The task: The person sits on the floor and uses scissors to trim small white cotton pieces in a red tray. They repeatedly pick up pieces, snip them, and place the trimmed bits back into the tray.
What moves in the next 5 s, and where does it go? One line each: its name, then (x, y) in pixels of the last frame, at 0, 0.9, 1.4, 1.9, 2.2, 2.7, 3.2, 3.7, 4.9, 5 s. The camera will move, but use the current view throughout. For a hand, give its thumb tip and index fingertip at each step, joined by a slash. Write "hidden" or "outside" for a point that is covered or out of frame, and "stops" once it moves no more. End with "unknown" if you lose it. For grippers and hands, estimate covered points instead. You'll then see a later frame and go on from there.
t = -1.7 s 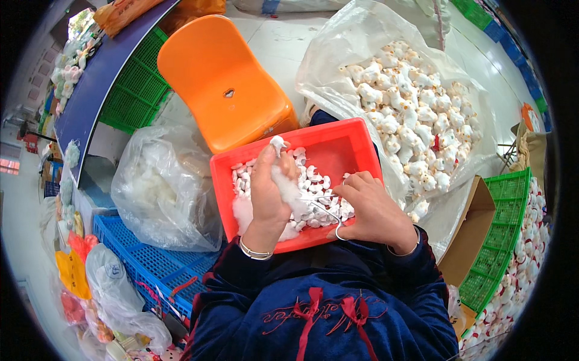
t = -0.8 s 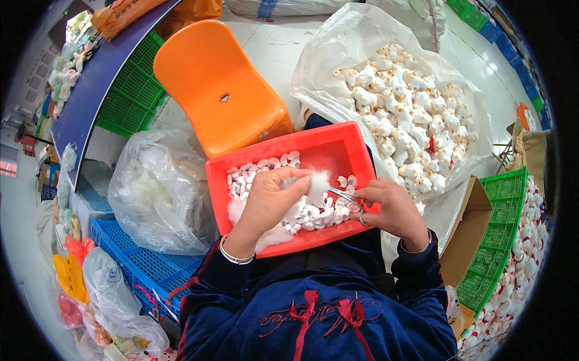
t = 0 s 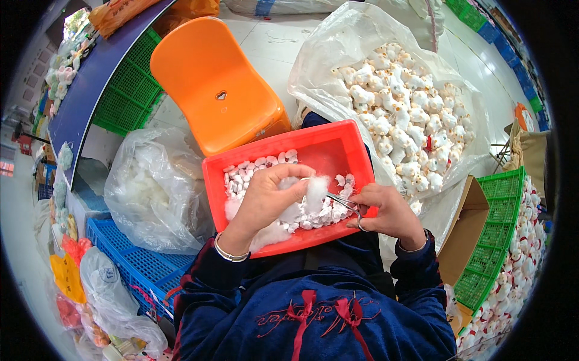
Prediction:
left hand: (307, 185)/(310, 181) (302, 181)/(304, 178) (318, 195)/(320, 188) (306, 189)/(312, 179) (307, 188)/(312, 182) (303, 185)/(313, 185) (313, 192)/(316, 187) (303, 183)/(305, 182) (310, 189)/(318, 182) (310, 187)/(317, 180)
right hand: (353, 224)/(351, 205) (358, 215)/(355, 185) (352, 219)/(348, 200) (359, 221)/(358, 204) (358, 222)/(358, 205) (352, 225)/(352, 207) (354, 225)/(355, 207) (362, 225)/(359, 190) (358, 219)/(354, 203) (356, 219)/(353, 203)

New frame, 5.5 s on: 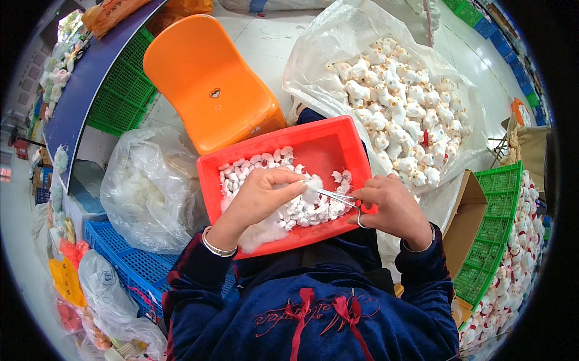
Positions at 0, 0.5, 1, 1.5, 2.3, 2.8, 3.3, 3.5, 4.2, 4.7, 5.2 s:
metal scissor-like forceps: (337, 196) (344, 182) (335, 189) (333, 193) (337, 186) (335, 188) (328, 179) (329, 183) (328, 185) (325, 185) (326, 189)
small white fabric toy part: (307, 183) (298, 171) (300, 175) (303, 177) (293, 168) (303, 176) (296, 170) (298, 169) (291, 168) (291, 171) (300, 175)
small tuft of white stuffing: (312, 190) (307, 180) (309, 181) (309, 184) (300, 176) (308, 181) (304, 174) (303, 174) (297, 171) (296, 174) hidden
left hand: (303, 188)/(306, 183) (299, 177)/(301, 181) (299, 176)/(304, 178) (301, 178)/(304, 172) (293, 172)/(295, 174) (301, 175)/(304, 173) (293, 169)/(296, 168) (295, 169)/(299, 169) (287, 165)/(292, 168) (285, 166)/(288, 169) (302, 178)/(305, 177)
right hand: (356, 220)/(355, 201) (364, 216)/(363, 184) (357, 212)/(354, 191) (351, 214)/(350, 197) (354, 221)/(354, 179) (357, 214)/(353, 191) (350, 205)/(349, 176) (352, 209)/(348, 186) (342, 212)/(342, 186) (341, 215)/(342, 179) (346, 211)/(343, 188)

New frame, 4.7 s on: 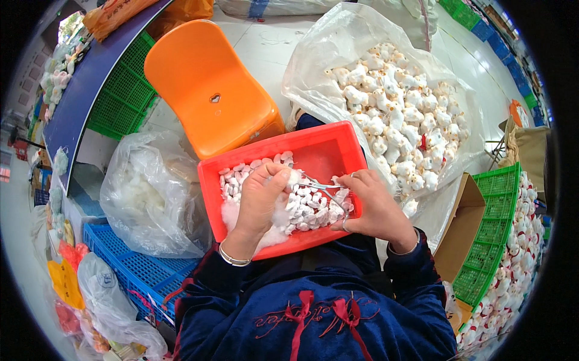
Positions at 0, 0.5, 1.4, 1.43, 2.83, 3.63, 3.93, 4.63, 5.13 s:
metal scissor-like forceps: (324, 189) (325, 193) (331, 170) (335, 164) (336, 206) (326, 194) (334, 186) (324, 196) (322, 189)
small white fabric toy part: (290, 175) (299, 179) (295, 173) (292, 173) (276, 164) (294, 184) (285, 181) (295, 188) (289, 178)
left hand: (285, 170)/(287, 173) (301, 182)/(304, 181) (290, 181)/(296, 168) (285, 182)/(293, 172) (267, 163)/(274, 164) (294, 189)/(298, 188) (289, 187)/(291, 184) (290, 184)/(293, 182) (285, 177)/(289, 177)
right hand: (339, 218)/(341, 182) (344, 214)/(341, 192) (311, 189)/(315, 182) (316, 188)/(319, 181) (338, 227)/(334, 207) (349, 213)/(345, 195) (355, 212)/(351, 181) (349, 217)/(341, 194) (339, 215)/(336, 189)

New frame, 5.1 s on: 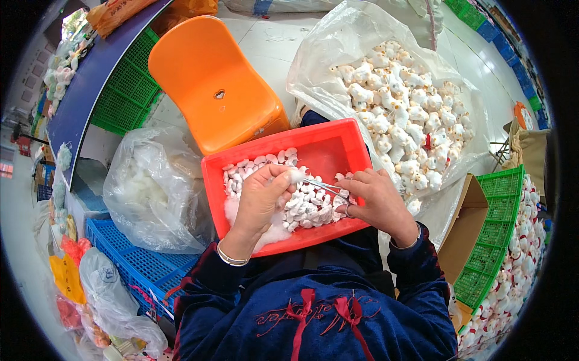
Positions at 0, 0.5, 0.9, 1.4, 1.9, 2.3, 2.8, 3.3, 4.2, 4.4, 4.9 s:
metal scissor-like forceps: (326, 187) (326, 189) (320, 187) (308, 200) (315, 183) (313, 181) (313, 189) (318, 181) (314, 187) (314, 188) (317, 195)
small white fabric toy part: (293, 175) (291, 178) (292, 174) (294, 162) (290, 159) (288, 159) (291, 161) (292, 163) (293, 166) (290, 164) (298, 168)
left hand: (289, 174)/(292, 174) (291, 178)/(294, 177) (290, 175)/(292, 172) (294, 173)/(292, 166) (288, 169)/(293, 159) (288, 168)/(290, 154) (293, 171)/(298, 162) (292, 172)/(297, 162) (296, 175)/(299, 165) (293, 173)/(297, 163) (298, 177)/(304, 172)
right hand: (342, 213)/(340, 187) (347, 220)/(345, 190) (340, 216)/(339, 194) (300, 232)/(299, 228) (325, 212)/(332, 191) (325, 214)/(332, 192) (316, 224)/(321, 212) (324, 217)/(332, 189) (318, 219)/(325, 202) (323, 222)/(331, 208) (316, 228)/(327, 220)

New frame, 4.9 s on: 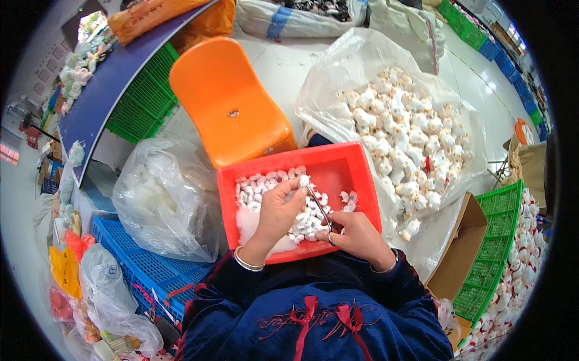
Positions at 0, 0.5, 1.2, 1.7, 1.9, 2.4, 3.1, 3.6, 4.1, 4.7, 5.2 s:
metal scissor-like forceps: (319, 207) (341, 227) (383, 211) (407, 188) (407, 187) (400, 183) (399, 181) (397, 178) (396, 182) (393, 184) (390, 186)
red plastic tray: (299, 203) (299, 203) (318, 199) (312, 195) (312, 194) (311, 195) (307, 200) stops
small white fabric toy part: (304, 181) (310, 193) hidden hidden hidden hidden hidden hidden hidden hidden hidden
left hand: (303, 189)/(309, 185) (307, 199)/(307, 206) (294, 205)/(286, 213) (312, 185)/(305, 187) (334, 205)/(331, 204) (324, 184)/(324, 179) (277, 238)/(271, 236) (266, 250)/(267, 247) (283, 227)/(280, 224) (292, 223)/(287, 216) (305, 209)/(297, 199)
right hand: (318, 236)/(329, 230) (336, 255)/(345, 244) (367, 231)/(367, 226) (387, 206)/(385, 201) (389, 203)/(386, 199) (381, 200)/(380, 196) (380, 202)/(380, 196) (380, 200)/(380, 195) (378, 202)/(379, 195) (373, 204)/(376, 198) (371, 204)/(374, 199)

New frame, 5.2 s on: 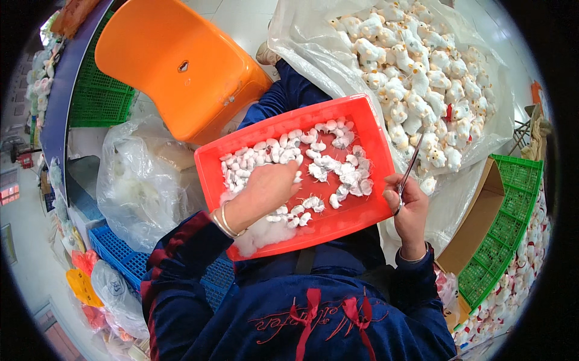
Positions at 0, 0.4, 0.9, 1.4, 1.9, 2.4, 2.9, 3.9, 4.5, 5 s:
metal scissor-like forceps: (410, 167) (409, 164) (407, 166) (404, 163) (341, 176) (336, 188) (348, 173) (316, 195) (317, 197) (315, 205)
small white fabric toy part: hidden hidden hidden hidden (319, 204) (313, 210) (317, 208) (286, 181) (292, 183) (290, 194)
left hand: (297, 187)/(287, 174) (287, 157)/(278, 153) (270, 154)/(266, 153) (292, 152)/(284, 149) (311, 206)/(311, 210) (310, 213)/(314, 224) (314, 205)/(320, 202) (275, 178)/(285, 178) (280, 184)/(292, 183) (277, 190)/(283, 189)
right hand: (382, 191)/(386, 181) (381, 190)/(386, 179) (380, 191)/(385, 180) (379, 189)/(385, 178) (326, 204)/(329, 189) (320, 215)/(318, 201) (321, 207)/(323, 197) (337, 224)/(337, 203) (330, 227)/(332, 202) (329, 239)/(326, 212)

